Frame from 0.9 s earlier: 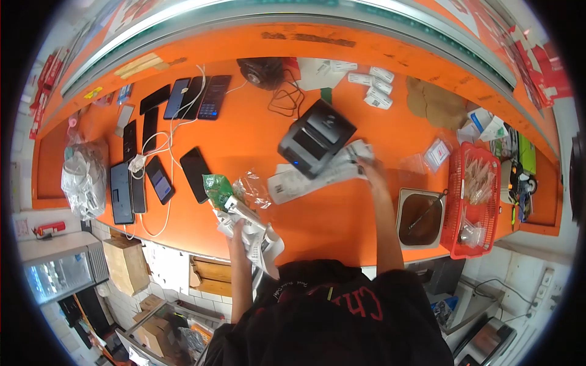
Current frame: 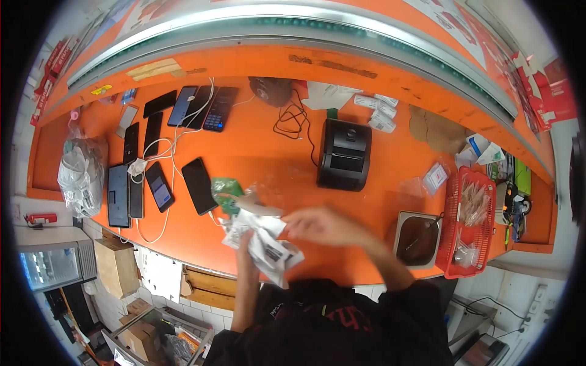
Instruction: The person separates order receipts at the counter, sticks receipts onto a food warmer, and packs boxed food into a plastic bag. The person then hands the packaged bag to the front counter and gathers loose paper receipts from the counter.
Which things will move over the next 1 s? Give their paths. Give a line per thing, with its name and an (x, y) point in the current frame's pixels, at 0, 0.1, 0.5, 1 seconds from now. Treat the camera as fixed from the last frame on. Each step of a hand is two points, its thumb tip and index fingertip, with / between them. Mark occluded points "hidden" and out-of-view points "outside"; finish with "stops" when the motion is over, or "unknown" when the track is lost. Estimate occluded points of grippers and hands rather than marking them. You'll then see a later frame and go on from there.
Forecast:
right hand: (297, 229)/(292, 227) (323, 152)/(319, 153) (365, 96)/(369, 88) (379, 97)/(381, 87)

